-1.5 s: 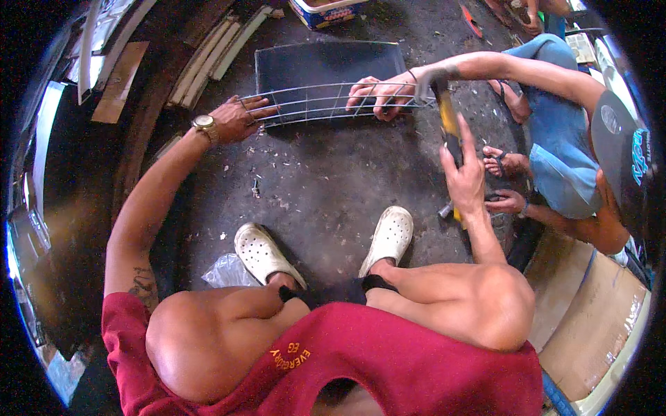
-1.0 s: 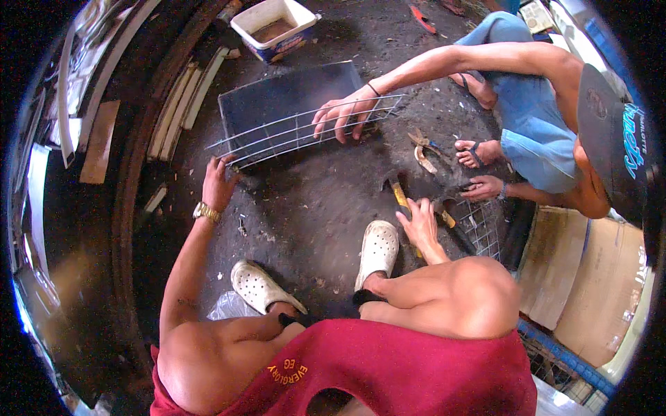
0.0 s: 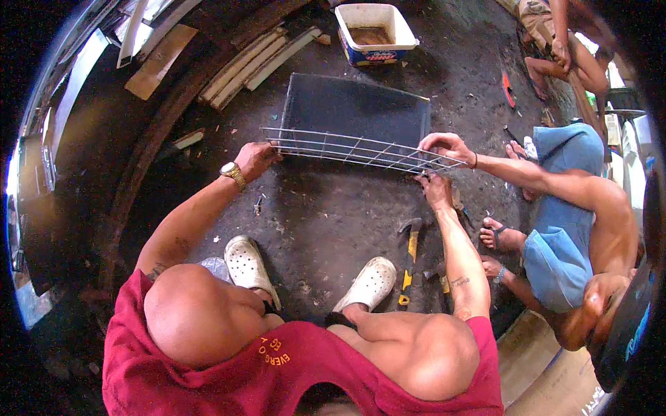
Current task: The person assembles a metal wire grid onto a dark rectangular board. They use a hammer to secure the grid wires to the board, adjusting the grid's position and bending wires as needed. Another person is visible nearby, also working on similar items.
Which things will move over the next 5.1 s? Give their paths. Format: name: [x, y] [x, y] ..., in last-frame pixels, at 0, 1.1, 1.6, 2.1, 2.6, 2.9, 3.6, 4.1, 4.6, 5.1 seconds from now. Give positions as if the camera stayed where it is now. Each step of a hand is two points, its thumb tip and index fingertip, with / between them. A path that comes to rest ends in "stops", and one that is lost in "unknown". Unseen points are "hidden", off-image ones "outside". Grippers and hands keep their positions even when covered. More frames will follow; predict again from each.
metal wire grid: [359, 151] [356, 157] [356, 150] [358, 145] [359, 145] [359, 139] [367, 83] [373, 78] stops
left hand: [279, 157]/[278, 152] [276, 158]/[288, 145] [277, 156]/[294, 143] [274, 157]/[292, 143] [273, 165]/[293, 140] [282, 158]/[295, 135] [277, 110]/[285, 100] [279, 103]/[284, 92] [276, 94]/[283, 82] [273, 67]/[287, 66]
right hand: [416, 177]/[423, 173] [416, 170]/[425, 166] [418, 167]/[426, 162] [414, 164]/[418, 150] [417, 168]/[427, 162] [422, 168]/[429, 165] [461, 143]/[456, 133] [459, 138]/[459, 131] [468, 131]/[466, 128] [480, 127]/[477, 119]

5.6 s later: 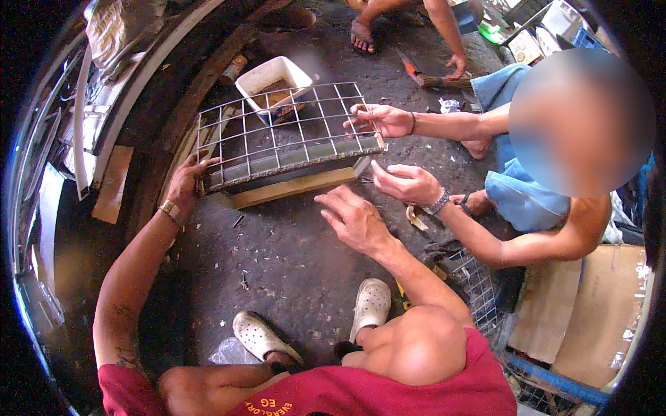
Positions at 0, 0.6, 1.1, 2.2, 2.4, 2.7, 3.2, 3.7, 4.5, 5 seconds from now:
yellow and black claw hammer: [402, 292] [402, 292] [393, 272] [257, 205] [265, 193] [263, 195] [248, 199] [219, 239] [254, 237] [305, 219]
dark rectangular board: [293, 166] [290, 170] [293, 169] [290, 169] [285, 167] [286, 166] [293, 171] [299, 168] [308, 170] [305, 171]
left hand: [207, 157]/[214, 150] [213, 172]/[218, 170] [207, 154]/[224, 167] [215, 149]/[228, 159] [218, 149]/[233, 159] [217, 145]/[230, 156] [221, 145]/[230, 146] [221, 140]/[231, 142] [232, 137]/[240, 138] [222, 133]/[226, 142]
right hand: [325, 213]/[322, 202] [287, 153]/[288, 137] [379, 247]/[393, 229] [284, 195]/[282, 167] [287, 190]/[286, 161] [286, 192]/[287, 168] [274, 203]/[268, 171] [249, 237]/[210, 235] [265, 247]/[232, 234] [313, 228]/[299, 204]

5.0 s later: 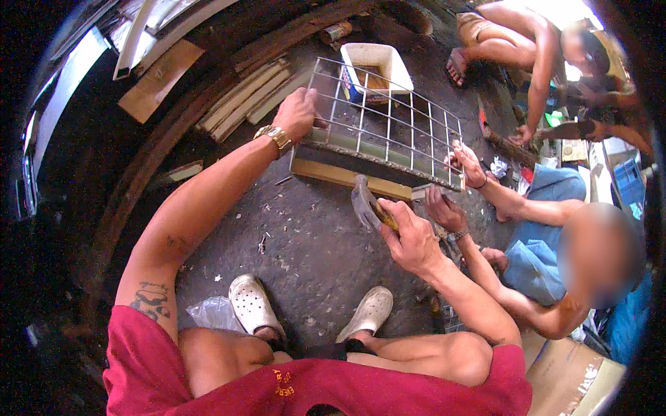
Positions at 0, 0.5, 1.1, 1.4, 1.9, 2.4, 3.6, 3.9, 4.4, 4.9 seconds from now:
yellow and black claw hammer: [387, 219] [377, 257] stops
dark rectangular board: [369, 164] [369, 162] [380, 163] [377, 164] [375, 174] [373, 171] [375, 167] [380, 168] [387, 172] [380, 169]
left hand: [317, 87]/[311, 97] [308, 83]/[296, 83] [373, 136]/[351, 134] [375, 137]/[348, 140] [376, 141]/[346, 142] [376, 142]/[352, 135] [368, 147]/[366, 131] [377, 176]/[368, 129] [383, 177]/[374, 125] [379, 175]/[377, 125]
right hand: [380, 227]/[381, 201] [358, 253]/[359, 241] [409, 147]/[408, 135] [407, 151]/[404, 145] [410, 152]/[409, 149] [387, 184]/[413, 143] [391, 181]/[413, 139] [396, 182]/[410, 147] [401, 182]/[415, 149] [391, 180]/[412, 144]

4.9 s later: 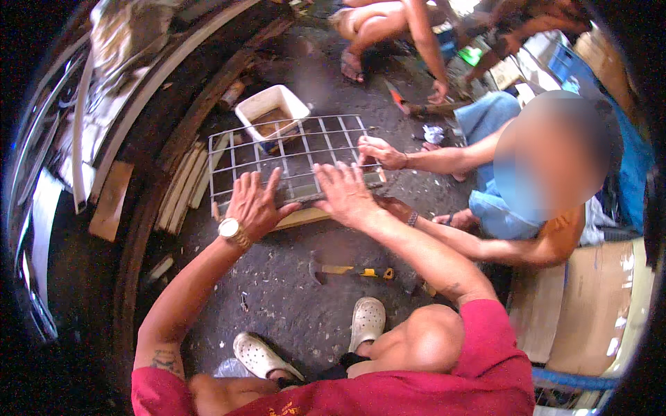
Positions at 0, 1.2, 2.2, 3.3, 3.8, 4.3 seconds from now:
dark rectangular board: [300, 200] [304, 204] [286, 205] [288, 206] [297, 202] [299, 203]
left hand: [298, 206]/[277, 166] [296, 207]/[273, 175] [218, 199]/[235, 193] [262, 236]/[264, 243] [286, 188]/[296, 193] [284, 192]/[289, 196]
right hand: [318, 204]/[319, 164] [325, 198]/[327, 169] [327, 190]/[327, 178] [326, 201]/[322, 189] [323, 204]/[319, 192] [343, 232]/[338, 222]

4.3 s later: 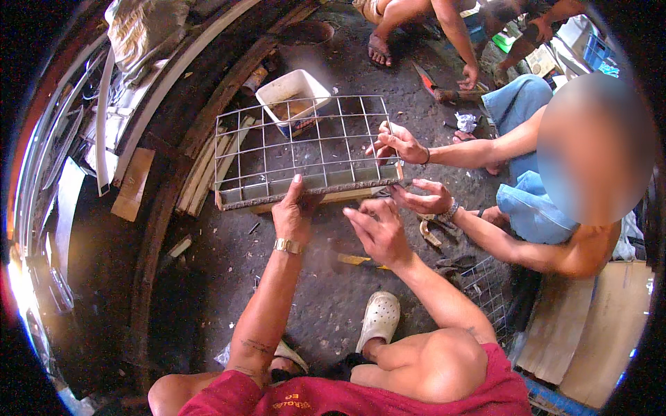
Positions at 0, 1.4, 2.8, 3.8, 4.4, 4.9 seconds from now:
metal wire grid: [304, 145] [307, 188] [308, 211] [314, 204] [320, 209] [317, 214]
metal wire grid: [485, 291] [485, 291] [485, 291] [485, 291] [485, 291] [479, 314]
left hand: [297, 177]/[303, 182] [292, 214]/[298, 221] [274, 213]/[284, 197] [292, 199]/[297, 193] [257, 191]/[272, 183] [240, 209]/[263, 188]
right hand: [356, 222]/[349, 212] [378, 223]/[377, 216] [370, 232]/[373, 223] [430, 186]/[420, 182] [479, 277]/[469, 263] [491, 317]/[501, 306]

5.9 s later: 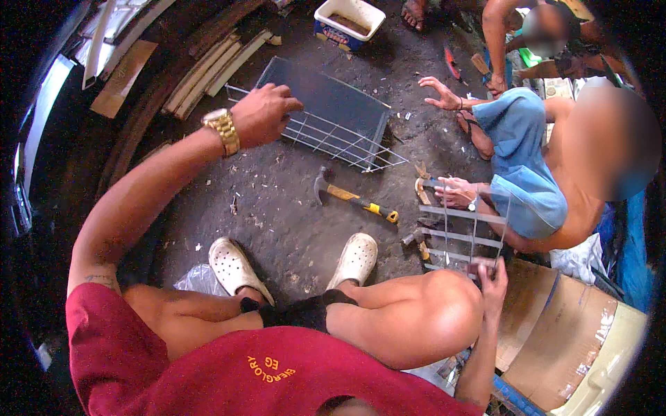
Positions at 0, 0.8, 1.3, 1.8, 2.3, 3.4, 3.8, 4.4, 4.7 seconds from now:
metal wire grid: [323, 133] [314, 132] [314, 132] [313, 136] [301, 138] [321, 133] [323, 134] [311, 133] [306, 129]
metal wire grid: [463, 237] [349, 58] [338, 65] [307, 96] [323, 123] [392, 89] [409, 146] [400, 184] [395, 182]
left hand: [280, 119]/[297, 110] [281, 134]/[300, 109] [281, 134]/[302, 109] [292, 135]/[304, 106] [305, 141]/[310, 108] [275, 138]/[295, 105] [275, 138]/[296, 105] [292, 134]/[302, 104] [296, 132]/[307, 104]
right hand: [480, 265]/[480, 262] [366, 56]/[353, 39] [352, 58]/[341, 44] [326, 90]/[320, 78] [320, 122]/[312, 109] [373, 55]/[374, 60] [423, 99]/[409, 110] [417, 153]/[407, 153] [416, 151]/[409, 143]

